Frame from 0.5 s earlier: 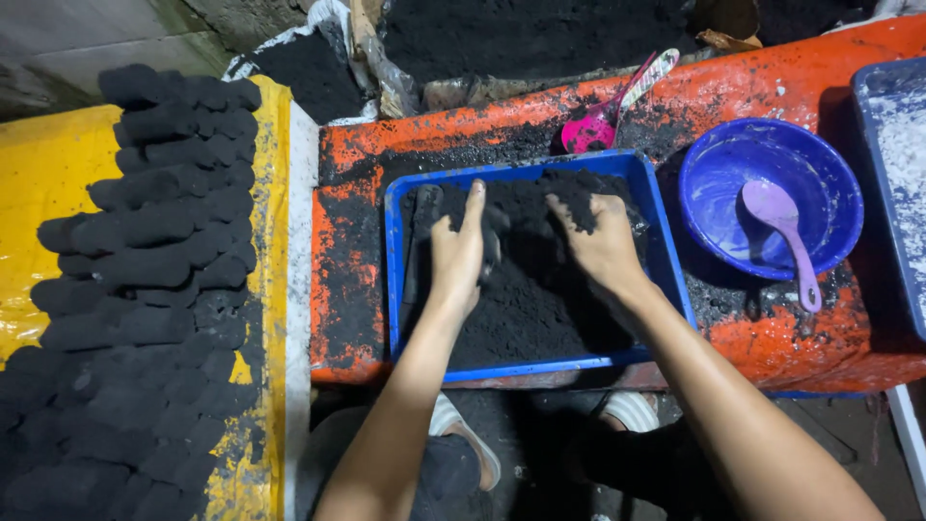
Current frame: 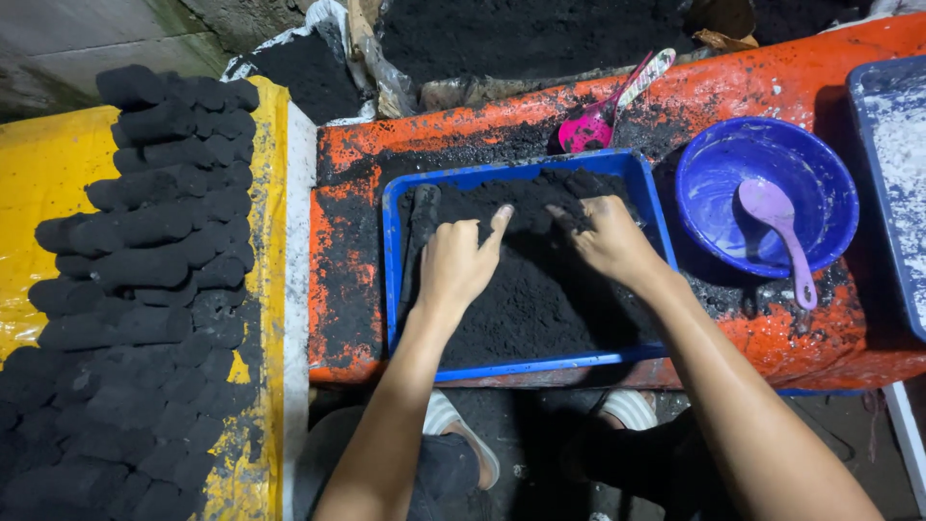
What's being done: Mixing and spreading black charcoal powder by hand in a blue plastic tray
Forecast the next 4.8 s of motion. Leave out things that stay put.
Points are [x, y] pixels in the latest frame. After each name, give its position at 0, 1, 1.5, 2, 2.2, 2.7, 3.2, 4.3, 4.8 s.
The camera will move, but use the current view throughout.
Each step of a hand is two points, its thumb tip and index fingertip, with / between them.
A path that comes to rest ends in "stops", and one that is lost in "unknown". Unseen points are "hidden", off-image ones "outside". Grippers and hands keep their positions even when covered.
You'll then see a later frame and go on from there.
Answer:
black charcoal powder: [524, 268] [532, 269] [528, 270] [541, 274] [538, 255] [534, 254] [541, 262] [531, 262] [530, 267]
left hand: [499, 211]/[482, 254] [518, 255]/[512, 199] [497, 230]/[488, 229] [570, 268]/[530, 230] [562, 233]/[532, 207] [476, 197]/[485, 209] [521, 197]/[514, 215] [552, 250]/[528, 219] [479, 183]/[462, 187]
right hand: [561, 225]/[570, 236] [579, 238]/[570, 206] [564, 272]/[566, 221] [552, 334]/[561, 220] [522, 287]/[541, 212] [536, 230]/[542, 192] [552, 194]/[561, 214] [524, 296]/[543, 210] [529, 237]/[551, 189]

